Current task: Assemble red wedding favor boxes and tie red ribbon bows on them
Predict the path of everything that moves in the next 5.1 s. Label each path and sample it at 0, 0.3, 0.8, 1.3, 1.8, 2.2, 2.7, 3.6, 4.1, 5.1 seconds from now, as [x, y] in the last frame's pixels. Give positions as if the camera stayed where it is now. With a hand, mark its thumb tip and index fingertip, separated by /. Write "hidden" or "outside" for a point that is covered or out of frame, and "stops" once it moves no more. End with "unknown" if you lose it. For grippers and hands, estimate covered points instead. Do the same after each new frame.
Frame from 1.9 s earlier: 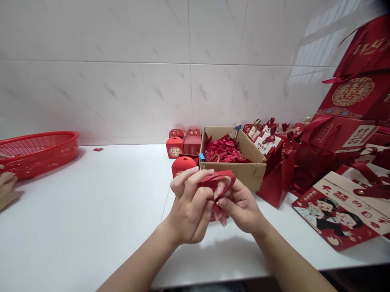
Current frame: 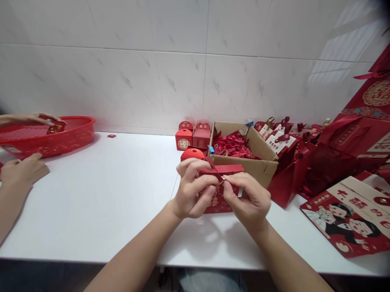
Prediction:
dark red patterned gift box with ribbon handle: [219, 191] [220, 191] [223, 194] [227, 200] [230, 205] [224, 197] [218, 193] [223, 191] [223, 191] [223, 197]
left hand: [211, 185]/[216, 181] [210, 177]/[217, 166] [212, 179]/[219, 183] [219, 179]/[222, 175] [221, 180]/[223, 180] [216, 175]/[217, 173] [206, 160]/[212, 168] [216, 172]/[217, 176] [217, 173]/[215, 174] [218, 177]/[224, 175]
right hand: [228, 184]/[225, 180] [252, 163]/[250, 157] [233, 161]/[233, 165] [232, 174]/[238, 177] [232, 180]/[236, 183] [233, 176]/[223, 175] [225, 176]/[220, 174] [228, 174]/[223, 171] [228, 173]/[223, 170] [227, 177]/[223, 178]

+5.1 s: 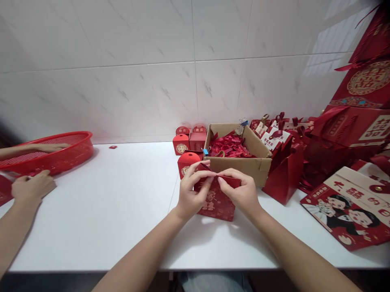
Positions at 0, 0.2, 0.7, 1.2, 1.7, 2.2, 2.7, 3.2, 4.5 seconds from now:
left hand: [211, 179]/[216, 176] [210, 179]/[215, 177] [209, 178]/[213, 175] [211, 182]/[213, 176] [208, 180]/[211, 172] [208, 179]/[198, 163] [210, 179]/[200, 159] [214, 171]/[209, 150] [165, 178]/[163, 172]
right hand: [219, 179]/[216, 179] [216, 182]/[214, 179] [218, 180]/[214, 179] [217, 180]/[214, 180] [219, 180]/[215, 180] [214, 182]/[215, 181] [217, 178]/[216, 180] [214, 183]/[214, 181] [224, 183]/[232, 191]

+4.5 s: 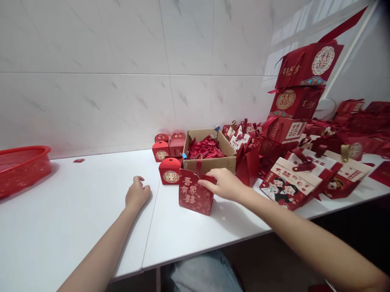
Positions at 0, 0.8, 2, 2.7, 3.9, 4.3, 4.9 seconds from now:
dark red patterned gift box with ribbon handle: [197, 192] [226, 128] [219, 130] hidden hidden hidden hidden
left hand: [147, 187]/[144, 181] [145, 184]/[145, 181] [144, 185]/[143, 183] [148, 185]/[147, 181] [160, 185]/[157, 174] [163, 162]/[157, 155] [173, 174]/[165, 164]
right hand: [200, 181]/[207, 187] [228, 121]/[232, 120] unknown

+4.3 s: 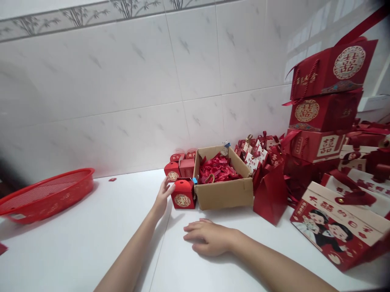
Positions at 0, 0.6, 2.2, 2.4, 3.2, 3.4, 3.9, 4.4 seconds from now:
small shiny red favor box with rounded flaps: [183, 195] [184, 196] [176, 215] [176, 227] [188, 229] [188, 229] [188, 230] [185, 230]
long red satin ribbon: hidden [211, 144] hidden [240, 210] [216, 228] [215, 229] [213, 231] [211, 233]
left hand: [175, 184]/[171, 175] [185, 197]/[179, 184] [161, 215]/[170, 203] [163, 225]/[174, 212] [186, 206]/[188, 207] [187, 207]/[190, 207] [189, 211]/[190, 212] [178, 198]/[181, 203]
right hand: [195, 251]/[182, 242] [211, 144]/[207, 143] unknown

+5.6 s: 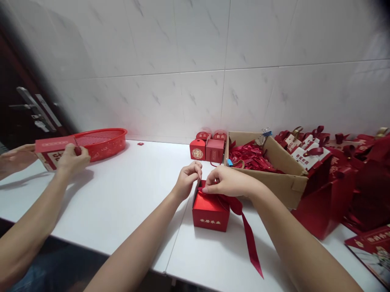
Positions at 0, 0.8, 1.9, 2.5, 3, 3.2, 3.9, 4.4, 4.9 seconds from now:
small shiny red favor box with rounded flaps: [211, 209] [211, 209] [206, 207] [206, 207] [206, 207] [206, 207] [207, 201] [219, 207] [218, 206]
long red satin ribbon: [238, 208] [236, 206] [209, 185] [210, 183] [200, 185] [201, 182] [207, 180] [218, 186] [218, 185]
left hand: [201, 178]/[200, 180] [196, 171]/[191, 180] [153, 152]/[155, 157] [143, 145]/[149, 145] [200, 125]/[203, 120] [195, 127]/[192, 112] [202, 124]/[197, 118] [216, 117]/[207, 121] [219, 112]/[211, 119]
right hand: [203, 191]/[211, 195] [203, 187]/[205, 192] [237, 204]/[242, 203] [233, 176]/[238, 174] [224, 177]/[218, 174] [222, 167]/[220, 168] [249, 123]/[245, 131] [276, 113]/[265, 117] [273, 116]/[267, 121]

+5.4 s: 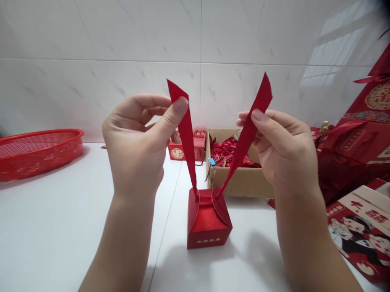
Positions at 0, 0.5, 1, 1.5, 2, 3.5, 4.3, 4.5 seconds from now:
long red satin ribbon: [206, 199] [208, 201] [204, 206] [206, 205] [205, 205] [204, 208] [208, 201] [210, 207]
left hand: [189, 102]/[179, 106] [215, 121]/[204, 124] [221, 130]/[207, 120] [220, 146]/[207, 146] [212, 160]/[215, 166] [206, 150]/[206, 152] [124, 183]/[128, 181] [105, 215]/[111, 210]
right hand: [254, 112]/[240, 117] [231, 127]/[225, 124] [219, 135]/[209, 140] [215, 129]/[211, 144] [235, 127]/[224, 139] [221, 143]/[212, 151] [278, 186]/[265, 184] [295, 195]/[280, 194]

